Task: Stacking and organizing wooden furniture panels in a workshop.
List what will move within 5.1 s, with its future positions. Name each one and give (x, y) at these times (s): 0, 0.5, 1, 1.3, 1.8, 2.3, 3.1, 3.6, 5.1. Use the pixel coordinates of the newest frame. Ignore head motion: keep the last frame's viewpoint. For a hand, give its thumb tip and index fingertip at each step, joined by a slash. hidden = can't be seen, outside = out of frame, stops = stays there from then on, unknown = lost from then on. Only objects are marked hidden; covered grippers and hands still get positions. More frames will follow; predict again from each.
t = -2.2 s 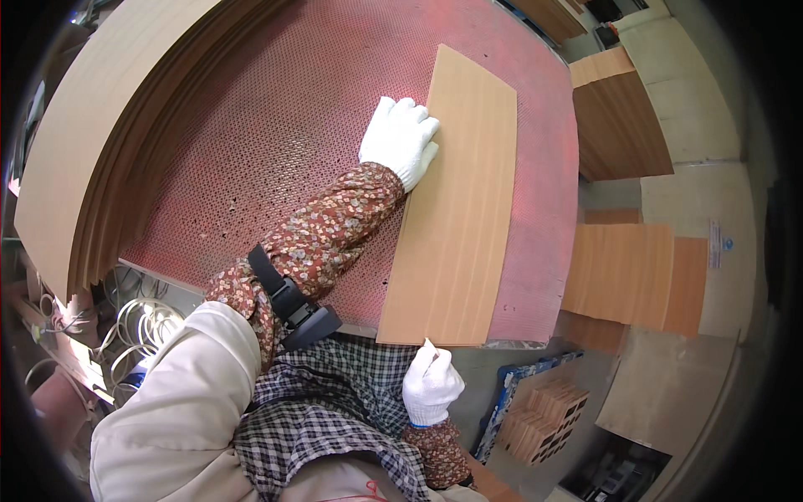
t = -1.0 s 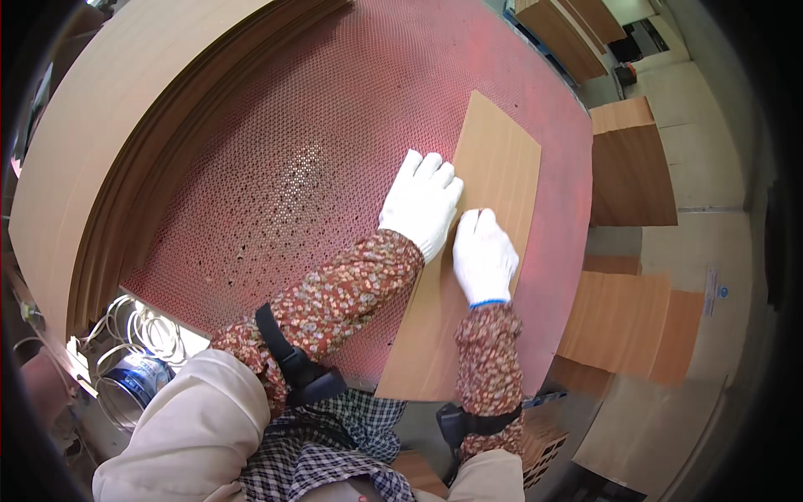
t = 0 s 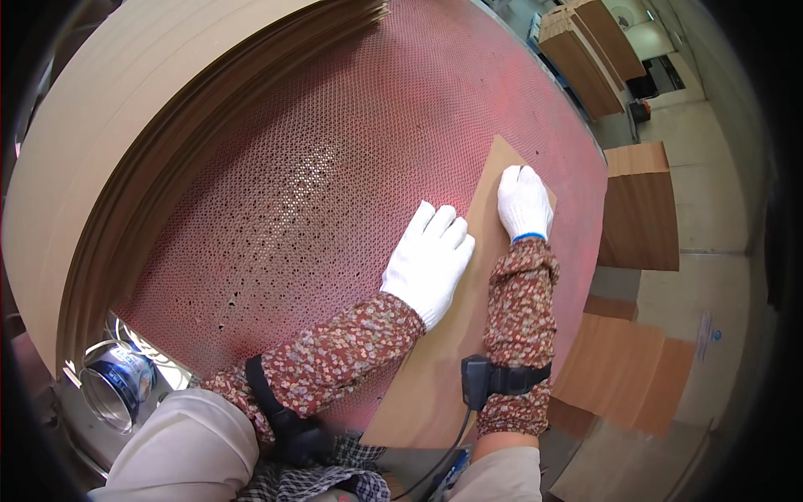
long wooden panel: (479, 286) (479, 286) (479, 286) (476, 317) (463, 303) (455, 313) (454, 319) (405, 276) (115, 68)
small sanding block: (519, 167) (429, 386) (433, 471) (493, 480) (474, 458) (461, 465) (449, 485) outside hidden
left hand: (453, 264)/(464, 241) (456, 265)/(463, 247) (471, 307)/(483, 288) (439, 435)/(446, 416) (405, 464)/(401, 438) (387, 461)/(381, 434) (371, 472)/(357, 426) (194, 498)/(190, 442) unknown
right hand: (512, 168)/(513, 180) (416, 387)/(422, 398) (426, 473)/(426, 480) (491, 480)/(486, 481) (472, 463)/(463, 461) (454, 472)/(454, 466) (451, 492)/(431, 486) outside unknown

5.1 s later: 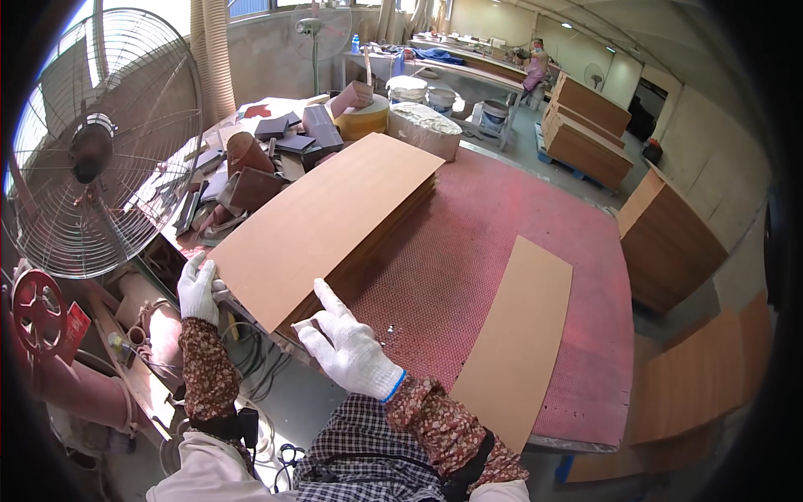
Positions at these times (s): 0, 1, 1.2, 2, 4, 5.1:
long wooden panel: (336, 216) (302, 218) stops
small sanding block: (305, 328) (544, 439) (554, 430) (557, 375) (542, 421) (546, 285)
left hand: (208, 260)/(205, 251) (494, 415)/(505, 390) (507, 391)/(510, 369) (519, 319)/(520, 297) (510, 326)/(512, 304) (510, 313)/(510, 289)
right hand: (303, 335)/(307, 328) (547, 430)/(541, 440) (554, 427)/(553, 435) (552, 376)/(558, 386) (540, 420)/(541, 428) (540, 287)/(546, 295)

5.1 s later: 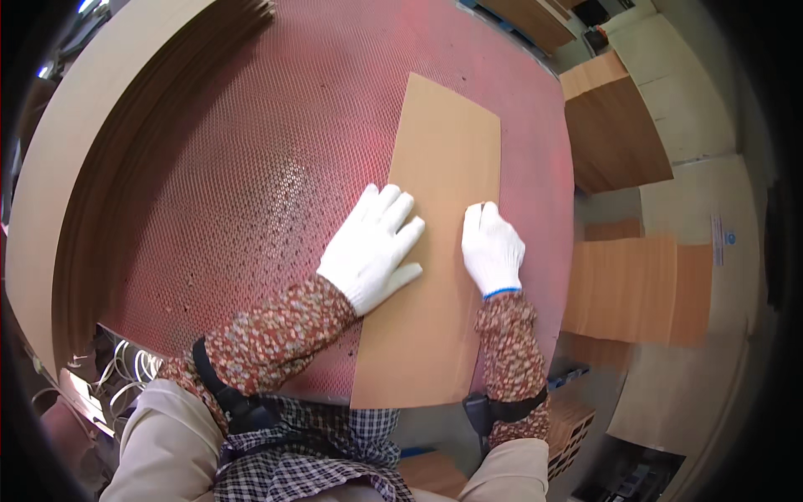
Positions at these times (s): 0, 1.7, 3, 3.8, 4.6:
small sanding block: (481, 205) (431, 415) (463, 139) (458, 163) (404, 426)
left hand: (411, 268)/(415, 224) (405, 290)/(408, 253) (402, 271)/(404, 224) (401, 274)/(403, 228) (396, 290)/(399, 255)
right hand: (471, 209)/(479, 219) (428, 414)/(430, 422) (454, 143)/(463, 153) (452, 166)/(463, 181) (401, 426)/(401, 435)

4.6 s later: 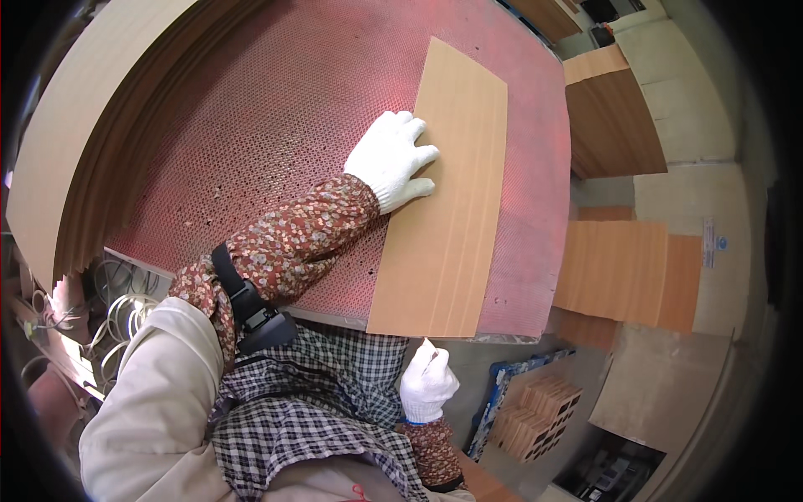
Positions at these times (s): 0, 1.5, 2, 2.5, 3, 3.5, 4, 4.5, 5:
long wooden panel: (452, 186) (452, 186) (452, 186) (452, 186) (458, 200) (447, 208) (449, 200) (466, 188) (466, 188)
small sanding block: (428, 344) (478, 58) (480, 41) (459, 186) (422, 335) (405, 349) (416, 352) (414, 349) (427, 283)
left hand: (426, 186)/(430, 152) (426, 162)/(432, 127) (425, 159)/(431, 125) (422, 169)/(427, 143) (420, 173)/(424, 150) (411, 184)/(413, 159) (414, 183)/(420, 153) (429, 184)/(435, 150) (423, 176)/(427, 139)
right hand: (425, 343)/(425, 355) (470, 56)/(476, 69) (472, 40)/(476, 52) (454, 187)/(459, 200) (417, 330)/(418, 345) (402, 349)/(405, 366) (415, 353)/(416, 357) (411, 350)/(417, 368) (420, 282)/(427, 299)

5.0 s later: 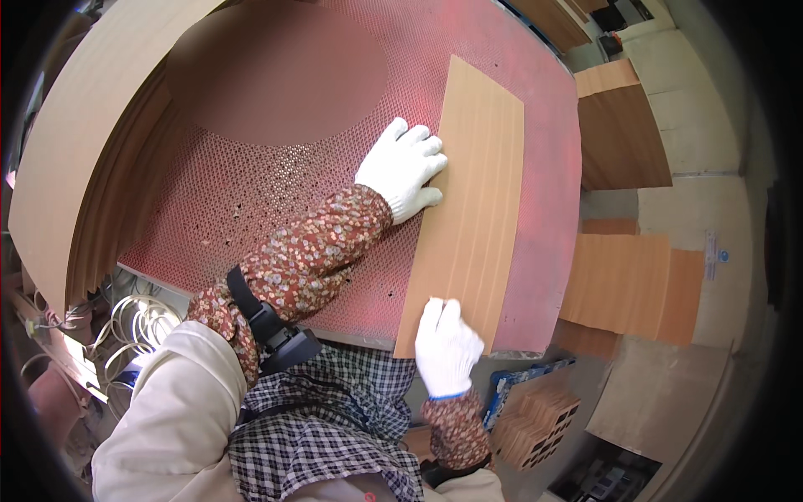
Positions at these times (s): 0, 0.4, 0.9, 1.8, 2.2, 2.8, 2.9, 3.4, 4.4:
long wooden panel: (474, 201) (474, 201) (474, 201) (474, 201) (474, 201) (465, 210) (469, 216) (426, 242) (69, 117)
small sanding block: (440, 301) (477, 126) (474, 62) (450, 294) (405, 376) (505, 343) (503, 347) (415, 387) (365, 357)
left hand: (436, 198)/(440, 162) (436, 192)/(443, 156) (429, 184)/(434, 149) (438, 199)/(444, 166) (442, 201)/(447, 170) (428, 359)/(441, 322) (417, 389)/(432, 350) (330, 415)/(303, 369) unknown
right hand: (433, 300)/(440, 317) (468, 116)/(475, 131) (468, 53)/(473, 64) (437, 297)/(445, 308) (404, 381)/(409, 396) (519, 362)/(514, 365) (513, 371)/(508, 372) (440, 427)/(435, 419) (361, 433)/(363, 412)

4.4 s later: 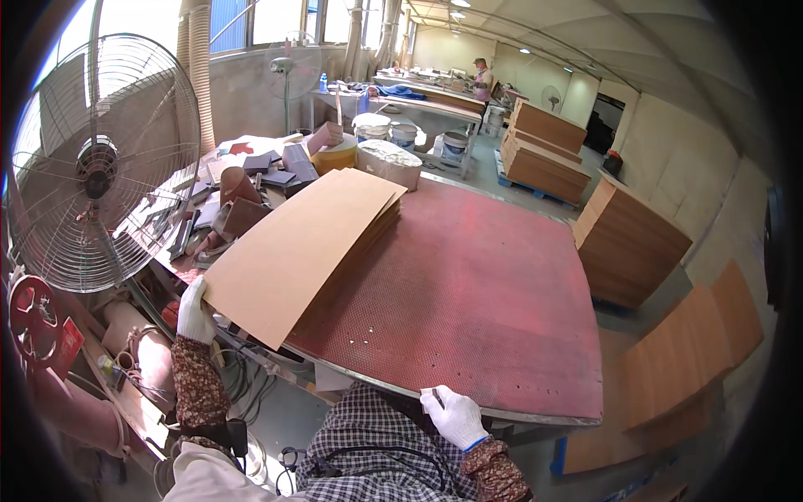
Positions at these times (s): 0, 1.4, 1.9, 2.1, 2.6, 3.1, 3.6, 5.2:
long wooden panel: (301, 245) (429, 254) (429, 254) (429, 254) (429, 254) (429, 254) (429, 254) hidden
small sanding block: (432, 395) (430, 340) stops
left hand: (200, 278)/(210, 276) (257, 390)/(254, 394) (262, 432)/(260, 438) (280, 393)/(278, 395) (391, 347)/(394, 341) (414, 340)/(414, 329) (435, 330)/(435, 320) (473, 330)/(465, 325)
right hand: (424, 395)/(427, 397) (423, 340)/(428, 337) (406, 336)/(415, 334) (425, 338)/(427, 335) (551, 358)/(553, 358) (558, 352)/(561, 351) (574, 354)/(576, 353) (560, 366)/(559, 371)

